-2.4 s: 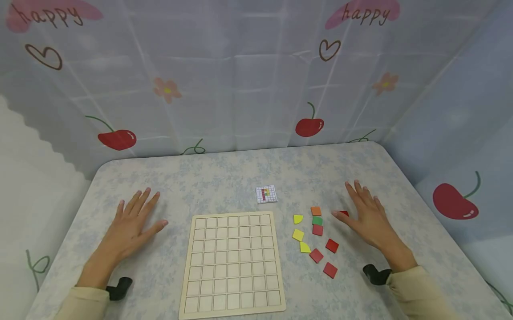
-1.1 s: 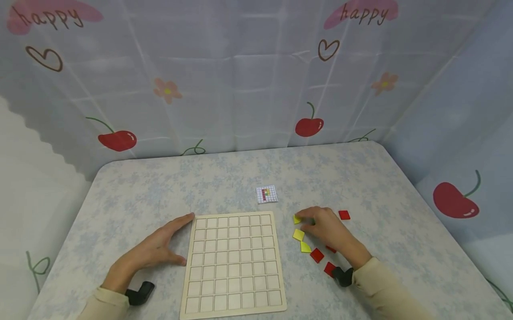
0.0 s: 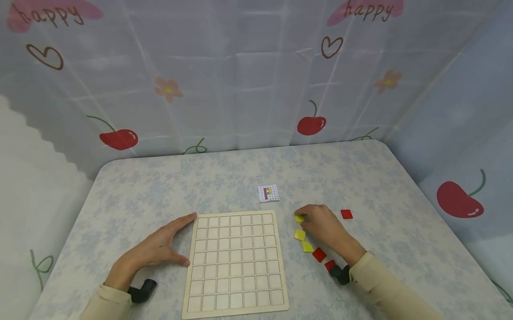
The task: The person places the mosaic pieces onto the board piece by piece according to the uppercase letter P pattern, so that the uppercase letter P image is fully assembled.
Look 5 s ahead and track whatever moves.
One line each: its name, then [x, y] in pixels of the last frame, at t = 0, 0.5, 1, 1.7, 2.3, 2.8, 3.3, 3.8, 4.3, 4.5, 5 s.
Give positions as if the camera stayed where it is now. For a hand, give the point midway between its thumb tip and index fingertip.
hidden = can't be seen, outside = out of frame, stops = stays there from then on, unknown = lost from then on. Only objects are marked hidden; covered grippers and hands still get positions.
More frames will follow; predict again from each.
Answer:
yellow quarter-circle tile: [300, 219] [293, 218] [267, 225] [256, 230] [247, 233] stops
right hand: [300, 218] [293, 219] [268, 225] [255, 230] [247, 232] [246, 233] [247, 236] [249, 236] [267, 222] [282, 216] [310, 212]

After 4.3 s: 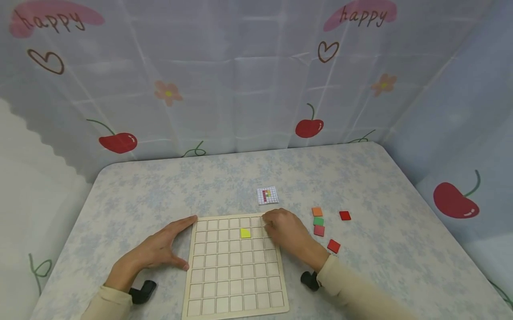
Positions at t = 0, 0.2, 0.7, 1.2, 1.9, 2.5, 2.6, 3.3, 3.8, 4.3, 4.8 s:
orange square tile: [317, 212] [317, 212] [317, 212] [317, 212] [314, 213] [295, 217] [288, 218] [245, 230] [233, 235] stops
right hand: [266, 223] [281, 218] [308, 213] [316, 212] [314, 214] [293, 221] [288, 223] [246, 234] [235, 236] stops

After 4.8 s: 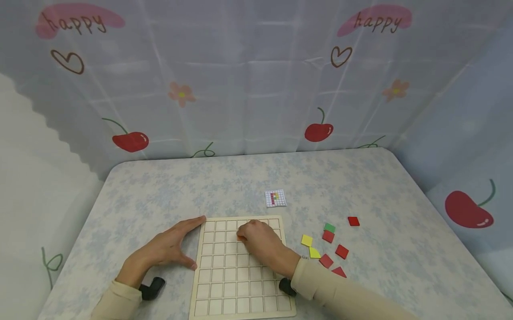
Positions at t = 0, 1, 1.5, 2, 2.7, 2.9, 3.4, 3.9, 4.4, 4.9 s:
red square tile: [354, 221] [354, 221] [354, 221] [354, 221] [354, 220] [354, 219] [351, 219] [320, 215] [277, 221] [244, 231]
right hand: [241, 239] [250, 231] [287, 219] [335, 215] [353, 221] [354, 221] [351, 220] [321, 216] [276, 223] [245, 232]

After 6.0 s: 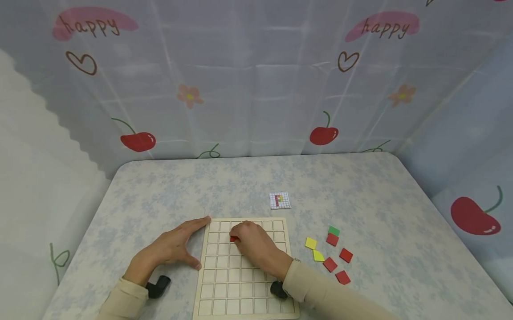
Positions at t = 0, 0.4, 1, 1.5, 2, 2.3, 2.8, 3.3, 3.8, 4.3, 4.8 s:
red square tile: [332, 240] [332, 240] [332, 240] [332, 240] [332, 240] [332, 240] [333, 239] [332, 238] [330, 236] [315, 234] [283, 238]
right hand: [235, 241] [236, 242] [236, 241] [248, 231] [297, 231] [316, 233] [331, 241] [332, 240] [331, 237] [314, 236] [284, 239]

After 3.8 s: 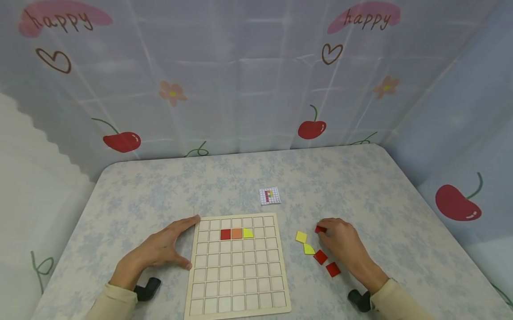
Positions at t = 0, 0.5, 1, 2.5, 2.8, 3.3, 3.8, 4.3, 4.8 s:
red square tile: [320, 229] [305, 228] [274, 233] [225, 247] stops
right hand: [321, 231] [304, 231] [274, 234] [228, 246] [227, 248] [224, 249] [234, 244] [259, 240] [292, 237]

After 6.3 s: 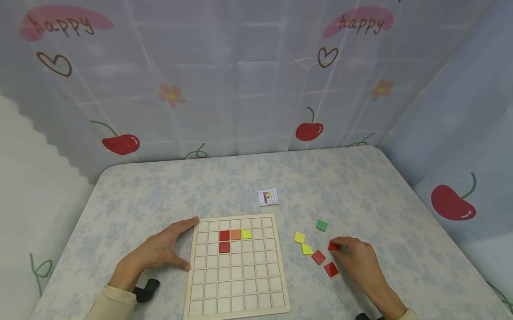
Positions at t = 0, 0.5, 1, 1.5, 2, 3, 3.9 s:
red square tile: [334, 247] [319, 242] [274, 246] [237, 253] [225, 260] stops
right hand: [333, 250] [318, 244] [273, 247] [237, 254] [226, 261] [223, 262] [261, 245]

